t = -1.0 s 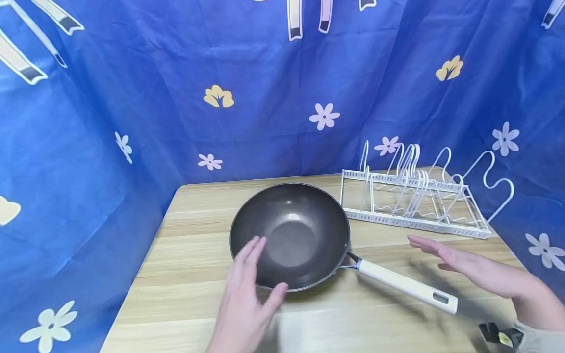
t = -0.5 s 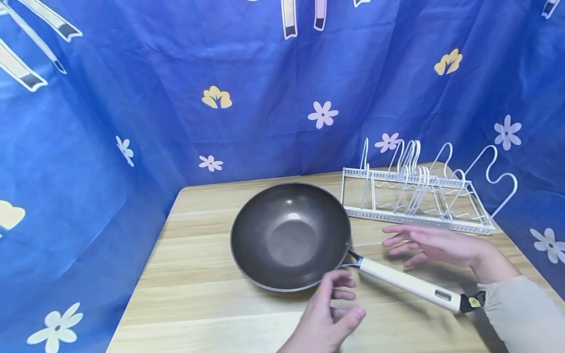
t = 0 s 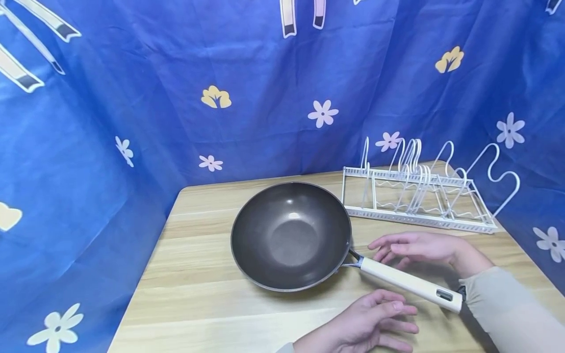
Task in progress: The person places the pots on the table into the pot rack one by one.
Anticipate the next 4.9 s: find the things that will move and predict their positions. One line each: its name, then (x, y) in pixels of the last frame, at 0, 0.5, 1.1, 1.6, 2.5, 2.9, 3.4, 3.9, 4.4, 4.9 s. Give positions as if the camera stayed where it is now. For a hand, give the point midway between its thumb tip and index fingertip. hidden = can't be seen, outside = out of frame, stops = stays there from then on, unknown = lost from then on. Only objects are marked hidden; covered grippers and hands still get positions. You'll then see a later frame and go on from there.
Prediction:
white wok with dark interior and long handle: (297, 239) (298, 239) (297, 239) (297, 239) (306, 227) (310, 214) (315, 198) (341, 180) (375, 175) (402, 168)
left hand: (392, 303) (412, 291) (423, 291) (426, 300) (417, 321) (411, 331) (398, 334) (387, 341) (382, 344) (373, 345)
right hand: (368, 249) (362, 267) (353, 275) (347, 277) (345, 279) (343, 277) (340, 272) (343, 264) (353, 261) (360, 264)

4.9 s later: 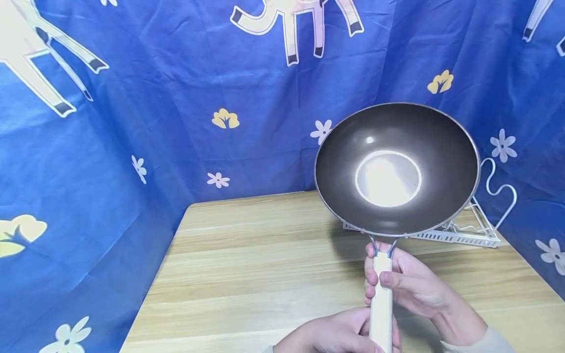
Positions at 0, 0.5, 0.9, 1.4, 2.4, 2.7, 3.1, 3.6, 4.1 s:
white wok with dark interior and long handle: (395, 176) (419, 168) (444, 156) (452, 141) (396, 146) (385, 157) (382, 164) (380, 168) (381, 169)
left hand: (376, 352) (384, 345) (372, 320) (378, 311) (364, 299) (358, 298) (355, 295) (356, 294) (355, 299)
right hand: (361, 269) (366, 263) (370, 256) (374, 248) (354, 235) (348, 237) stops

